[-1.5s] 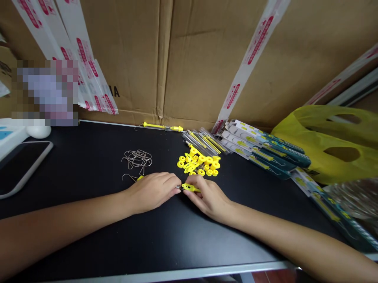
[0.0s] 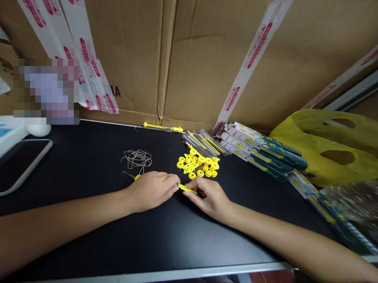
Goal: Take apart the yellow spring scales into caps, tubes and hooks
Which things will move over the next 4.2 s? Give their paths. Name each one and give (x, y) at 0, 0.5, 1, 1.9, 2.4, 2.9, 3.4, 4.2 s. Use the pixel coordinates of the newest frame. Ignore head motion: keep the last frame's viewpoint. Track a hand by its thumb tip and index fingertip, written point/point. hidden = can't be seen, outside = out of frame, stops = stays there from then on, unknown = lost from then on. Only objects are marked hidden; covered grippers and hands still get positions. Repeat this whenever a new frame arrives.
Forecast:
yellow spring scale rod with metal end: (177, 186) (177, 184) (175, 184) (175, 180) (176, 179) (177, 190) (136, 181) (177, 194)
yellow plastic scale handle tab: (187, 189) (183, 185) (180, 190) (181, 183) (182, 181) (188, 193) (191, 186) (189, 160)
left hand: (177, 185)/(173, 189) (175, 185)/(170, 190) (171, 184)/(166, 190) (171, 181)/(166, 187) (171, 181)/(166, 187) (173, 190)/(167, 196) (175, 193)/(173, 196) (170, 195)/(176, 195)
right hand: (184, 193)/(187, 192) (186, 190)/(188, 193) (183, 197)/(184, 192) (186, 189)/(189, 195) (188, 182)/(192, 195) (183, 195)/(189, 200) (188, 184)/(193, 190) (189, 165)/(187, 159)

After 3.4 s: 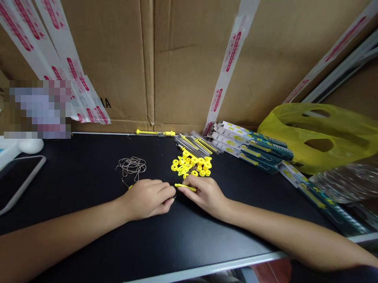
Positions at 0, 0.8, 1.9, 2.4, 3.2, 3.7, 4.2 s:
yellow spring scale rod with metal end: (131, 188) (172, 197) (182, 195) (181, 185) (171, 184) (175, 190) (175, 195)
yellow plastic scale handle tab: (185, 187) (182, 163) hidden hidden hidden hidden hidden
metal wire hook: (125, 183) (123, 185) hidden hidden hidden hidden (177, 206)
yellow ring cap: (131, 187) (136, 185) (184, 181) (190, 172) hidden hidden hidden
left hand: (170, 196)/(169, 199) (165, 199)/(172, 198) (178, 234)/(178, 233) (161, 182)/(183, 175) (160, 185)/(174, 173) (168, 191)/(172, 191) (178, 217)/(169, 196)
right hand: (181, 186)/(188, 191) (182, 167)/(180, 161) (179, 185)/(173, 181) (188, 173)/(184, 178) (178, 189)/(186, 192) (177, 195)/(184, 199) (176, 197)/(183, 200)

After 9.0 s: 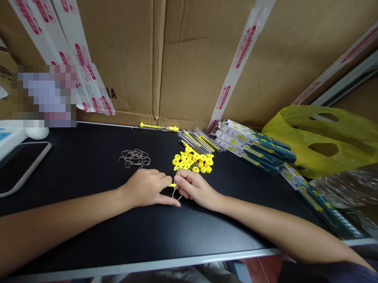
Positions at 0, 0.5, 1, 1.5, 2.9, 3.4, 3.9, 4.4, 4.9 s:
yellow spring scale rod with metal end: (172, 186) (174, 187) (175, 188) (176, 189) (179, 204) (181, 204) (183, 217) (179, 204) (171, 171)
metal wire hook: (176, 193) (178, 194) (179, 194) (181, 194) (177, 184) (138, 165) (137, 166) hidden hidden
yellow ring cap: hidden hidden hidden hidden hidden hidden hidden (184, 186) (181, 178)
left hand: (179, 205)/(163, 188) (181, 204)/(167, 188) (182, 202)/(165, 189) (182, 202)/(165, 192) (175, 201)/(168, 202) (176, 201)/(169, 200) (180, 204)/(180, 204) (177, 207)/(186, 205) (170, 171)/(175, 168)
right hand: (175, 177)/(180, 188) (173, 178)/(185, 190) (173, 177)/(185, 188) (174, 176)/(185, 189) (174, 172)/(182, 177) (138, 154)/(144, 153) (172, 171)/(168, 173) (183, 187)/(174, 184) (180, 186)/(177, 189)

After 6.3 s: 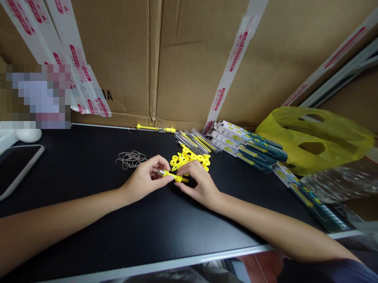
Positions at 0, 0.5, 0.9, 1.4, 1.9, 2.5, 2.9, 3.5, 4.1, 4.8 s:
yellow spring scale rod with metal end: (171, 175) (168, 165) (164, 171) (167, 174) (171, 168) (201, 136) (199, 142) (196, 142) hidden hidden
yellow ring cap: (178, 178) (182, 176) (189, 159) hidden hidden hidden hidden hidden hidden hidden
yellow spring scale with hook: (155, 128) (155, 128) (155, 128) (155, 128) (155, 128) (155, 128) (155, 128) (155, 128) (153, 129) (126, 173)
left hand: (174, 178)/(168, 172) (164, 157)/(160, 155) (163, 156)/(158, 158) (168, 160)/(164, 161) (170, 164)/(168, 160) (170, 171)/(173, 175) (171, 172)/(173, 177) (172, 173)/(174, 178) (171, 174)/(173, 179) (179, 239)/(182, 248)
right hand: (177, 184)/(178, 179) (181, 180)/(184, 177) (187, 164)/(190, 163) (180, 164)/(175, 162) (177, 179)/(181, 180) (206, 143)/(209, 146) (205, 147)/(205, 147) (201, 142)/(200, 144) (165, 133)/(164, 129) (156, 175)/(154, 169)

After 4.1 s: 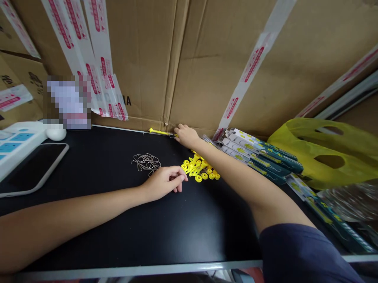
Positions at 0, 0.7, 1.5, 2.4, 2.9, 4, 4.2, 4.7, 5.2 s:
yellow spring scale with hook: (166, 133) (148, 175) (166, 196) (170, 188) stops
left hand: (186, 178)/(187, 183) (195, 242)/(198, 251) (185, 200)/(190, 188) (185, 193)/(183, 189) (188, 197)/(181, 190) (187, 194)/(185, 188) stops
right hand: (177, 137)/(177, 133) (173, 178)/(171, 172) (190, 199)/(188, 183) (196, 196)/(197, 200) (193, 201)/(197, 198) (196, 198)/(198, 195) (196, 194)/(197, 196) (195, 197)/(198, 191) (195, 196)/(196, 192)

